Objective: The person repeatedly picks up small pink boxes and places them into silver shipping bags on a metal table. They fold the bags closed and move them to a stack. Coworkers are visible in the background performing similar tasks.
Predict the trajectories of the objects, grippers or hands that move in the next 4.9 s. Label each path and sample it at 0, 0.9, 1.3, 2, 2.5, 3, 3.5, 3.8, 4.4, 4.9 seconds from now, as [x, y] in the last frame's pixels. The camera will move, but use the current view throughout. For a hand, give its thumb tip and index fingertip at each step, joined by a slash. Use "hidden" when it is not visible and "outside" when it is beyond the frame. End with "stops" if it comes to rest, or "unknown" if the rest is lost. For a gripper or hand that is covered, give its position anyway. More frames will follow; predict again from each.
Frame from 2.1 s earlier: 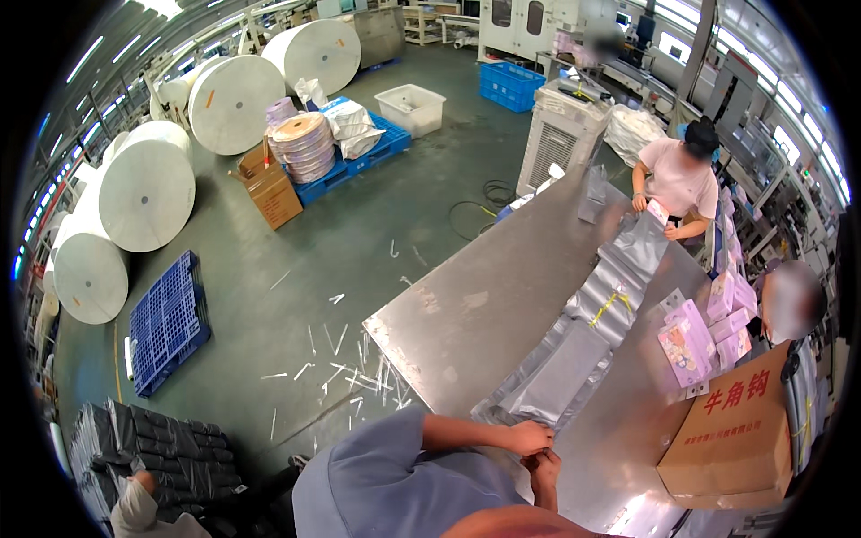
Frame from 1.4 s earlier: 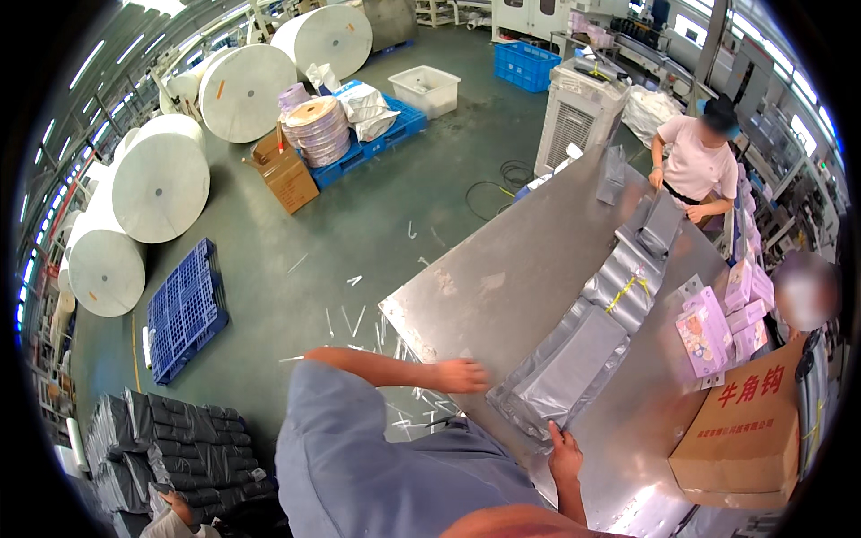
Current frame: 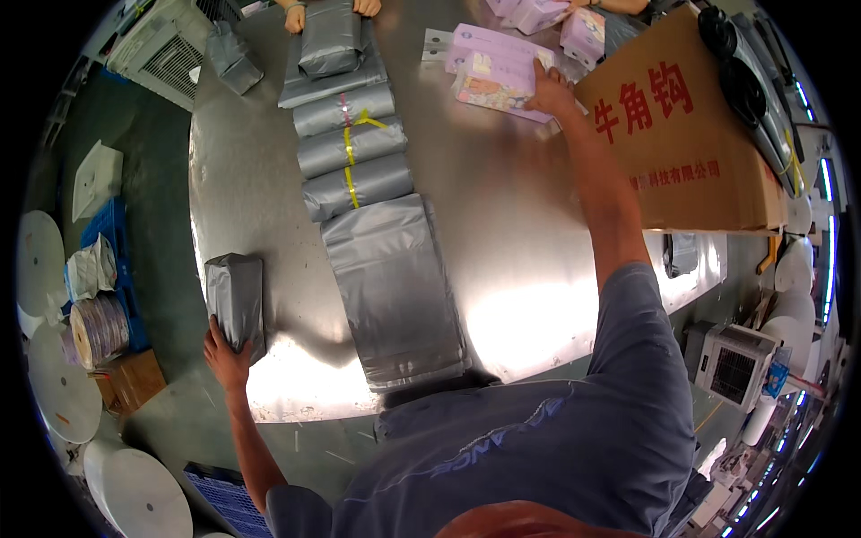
silver shipping bag: [235, 303] [238, 324] stops
pink box: [498, 89] [464, 362] [471, 355] [454, 372] [432, 367] [424, 353] hidden hidden hidden hidden
silver shipping bag: [394, 293] [394, 293] [394, 288] [395, 298] [396, 282] [397, 267] [391, 280] [390, 287] [394, 305] [395, 298]
left hand: [245, 344]/[214, 319] [424, 329]/[437, 315] [395, 344]/[394, 332] [388, 350]/[384, 344] [397, 354]/[395, 353] [389, 339]/[384, 334] [374, 366]/[369, 360] [440, 367]/[442, 357] [314, 432]/[316, 422] [375, 374]/[372, 372]
right hand: [529, 105]/[539, 59] [507, 351]/[478, 337] [498, 343]/[472, 339] [481, 361]/[459, 358] [448, 375]/[447, 356] [449, 328]/[454, 320] [448, 341]/[447, 341] [445, 358]/[440, 359] [470, 369]/[449, 356] [458, 354]/[452, 353]

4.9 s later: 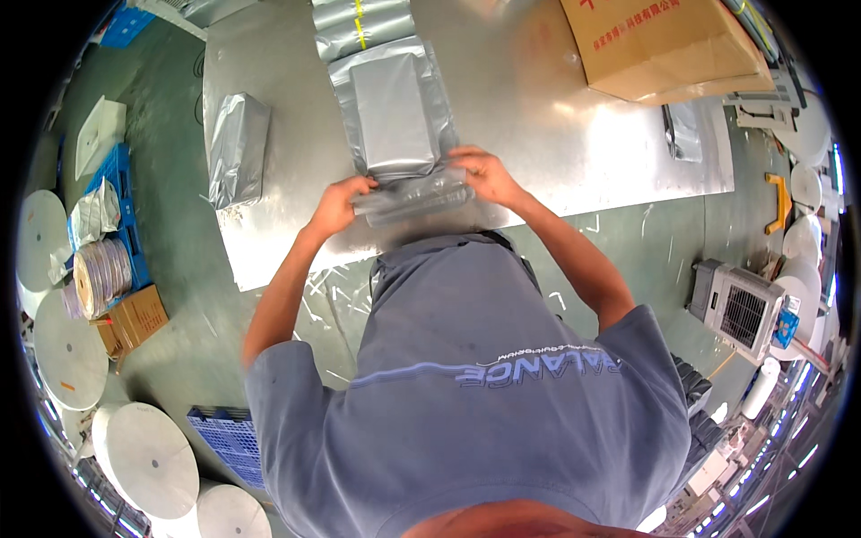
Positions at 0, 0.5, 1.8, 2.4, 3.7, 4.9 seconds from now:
silver shipping bag: [394, 118] [394, 125] [231, 134] stops
pink box: hidden hidden [485, 62] [461, 157] [458, 189] hidden
silver shipping bag: hidden hidden [380, 87] [391, 120] [395, 113] [393, 112]
left hand: [371, 195]/[369, 196] [367, 149]/[359, 153] [448, 88]/[426, 60] [391, 181]/[390, 175] [391, 177]/[390, 179] [451, 188]/[452, 178]
right hand: [459, 167]/[453, 168] [426, 153]/[426, 138] [518, 42]/[490, 54] [495, 135]/[465, 142] [488, 183]/[467, 181] [452, 188]/[445, 189]

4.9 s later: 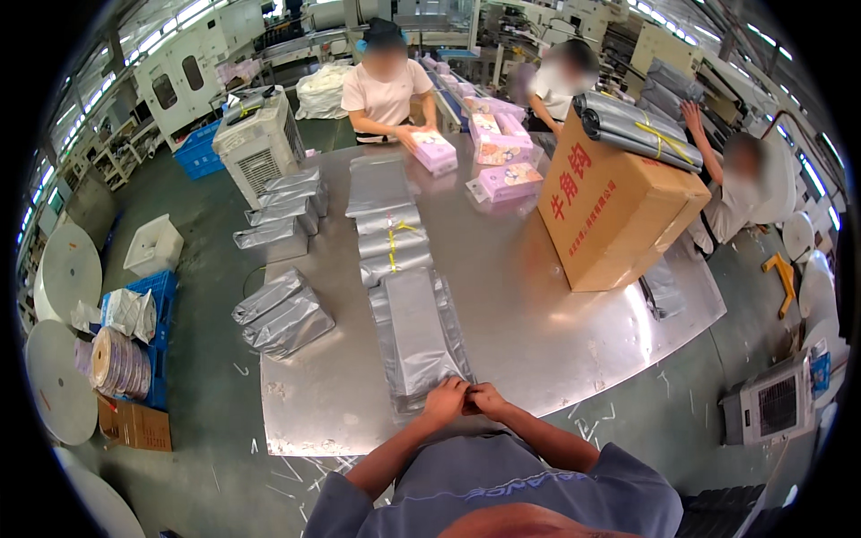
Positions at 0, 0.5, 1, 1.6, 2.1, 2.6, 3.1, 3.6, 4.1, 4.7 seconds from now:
silver shipping bag: [420, 334] [418, 346] [423, 335] [420, 342] [321, 335] [313, 336] stops
pink box: hidden hidden hidden hidden [501, 175] [513, 165] [491, 341] [479, 370] [479, 361] [459, 411]
left hand: [465, 395]/[466, 388] [386, 456]/[389, 453] [406, 397]/[415, 389] [397, 370]/[399, 372] [302, 367]/[292, 337] [354, 342]/[342, 323] [474, 339]/[466, 303] [459, 383]/[451, 367] [412, 380]/[410, 376] [411, 374]/[409, 374]
right hand: [467, 397]/[461, 398] [476, 402]/[469, 401] [478, 390]/[463, 387] [453, 369]/[458, 356] [481, 234]/[477, 225] [533, 167]/[534, 164] [532, 272]/[520, 274] [499, 368]/[480, 362] [502, 347]/[479, 349] [482, 391]/[476, 395]

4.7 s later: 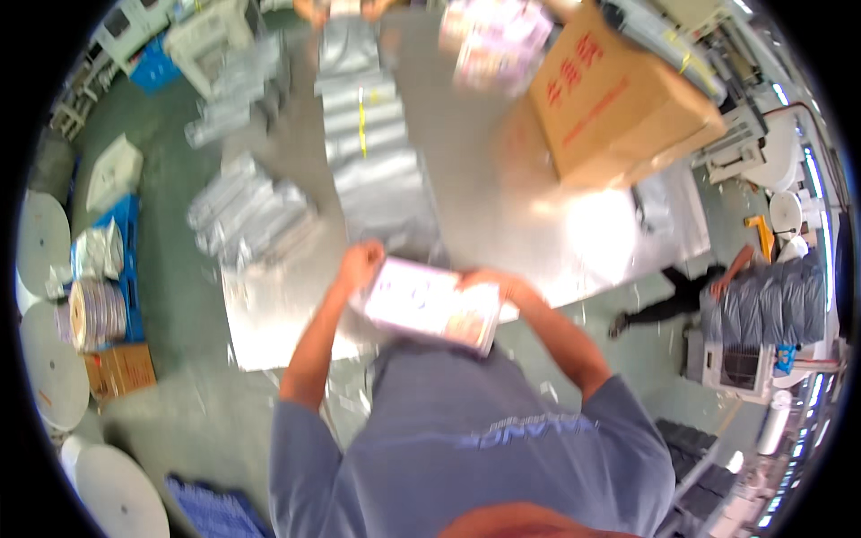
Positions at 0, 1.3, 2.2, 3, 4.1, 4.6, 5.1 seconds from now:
silver shipping bag: [390, 213] [387, 218] [389, 222] [385, 224] [257, 262] [241, 245] [241, 245]
pink box: hidden hidden hidden hidden [478, 42] [475, 42] [411, 129]
left hand: [376, 262]/[375, 262] [377, 297]/[370, 292] [422, 305]/[422, 300] [361, 282]/[363, 283] [235, 286]/[225, 239] [258, 266]/[251, 237] [383, 142]/[412, 154]
right hand: [457, 282]/[449, 285] [439, 271]/[446, 268] [442, 286]/[433, 284] [441, 256]/[440, 258] [437, 187]/[432, 172] [475, 55]/[472, 32] [456, 178]/[455, 124]

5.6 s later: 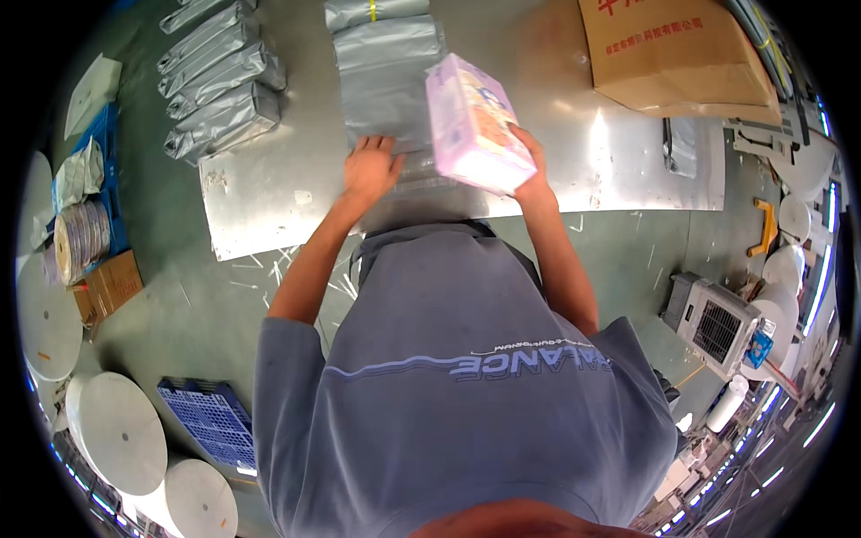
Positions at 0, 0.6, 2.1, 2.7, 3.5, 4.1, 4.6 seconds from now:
pink box: [478, 125] [447, 188] hidden hidden hidden hidden hidden
silver shipping bag: [387, 101] [395, 92] [388, 90] [389, 104] [385, 100] [266, 153] [225, 161]
left hand: [399, 154]/[391, 142] [379, 151]/[379, 144] [447, 166]/[446, 154] [304, 284]/[302, 283] [350, 143]/[357, 152] [237, 190]/[236, 144] [228, 195]/[217, 161]
right hand: [512, 127]/[482, 120] [475, 171]/[451, 162] [451, 166]/[446, 166] [465, 174]/[451, 159] [430, 124]/[432, 134] [436, 102]/[428, 82] outside

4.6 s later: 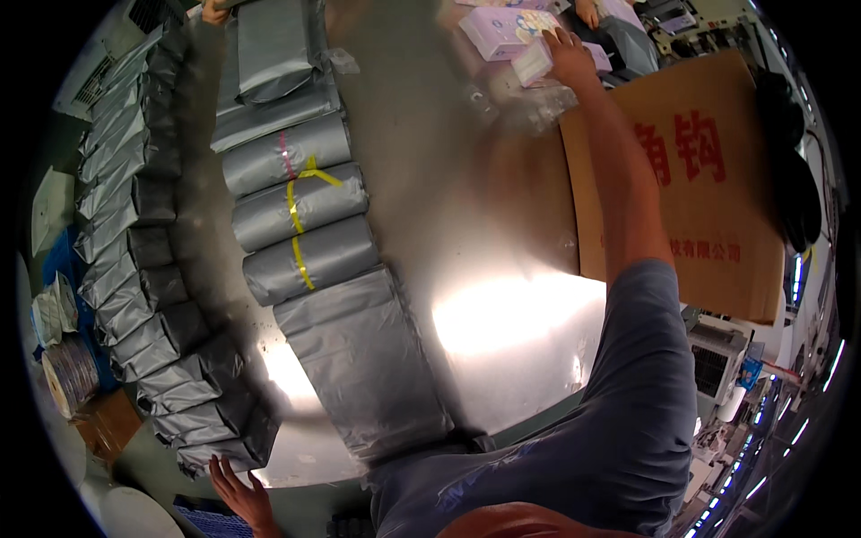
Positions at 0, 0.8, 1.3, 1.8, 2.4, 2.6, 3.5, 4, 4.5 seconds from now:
pink box: [554, 61] [467, 67] [453, 91] [440, 417] [454, 435] [425, 463] [404, 427] hidden hidden
silver shipping bag: [366, 366] [366, 366] [366, 366] [366, 366] [357, 363] [365, 376] [373, 376] [375, 371] [376, 403]
left hand: [243, 476]/[220, 456] [344, 441]/[336, 432] [345, 407]/[349, 398] [414, 431]/[405, 393] [369, 408]/[365, 396] [361, 413]/[360, 404] [364, 413]/[362, 408] [365, 422]/[356, 419] [434, 434]/[431, 429]
right hand: [552, 59]/[544, 30] [515, 89]/[508, 52] [461, 121]/[443, 72] [472, 437]/[474, 398] [488, 441]/[462, 427] [453, 455]/[434, 436] [445, 433]/[443, 419] [437, 405]/[437, 402] [436, 429]/[425, 431]

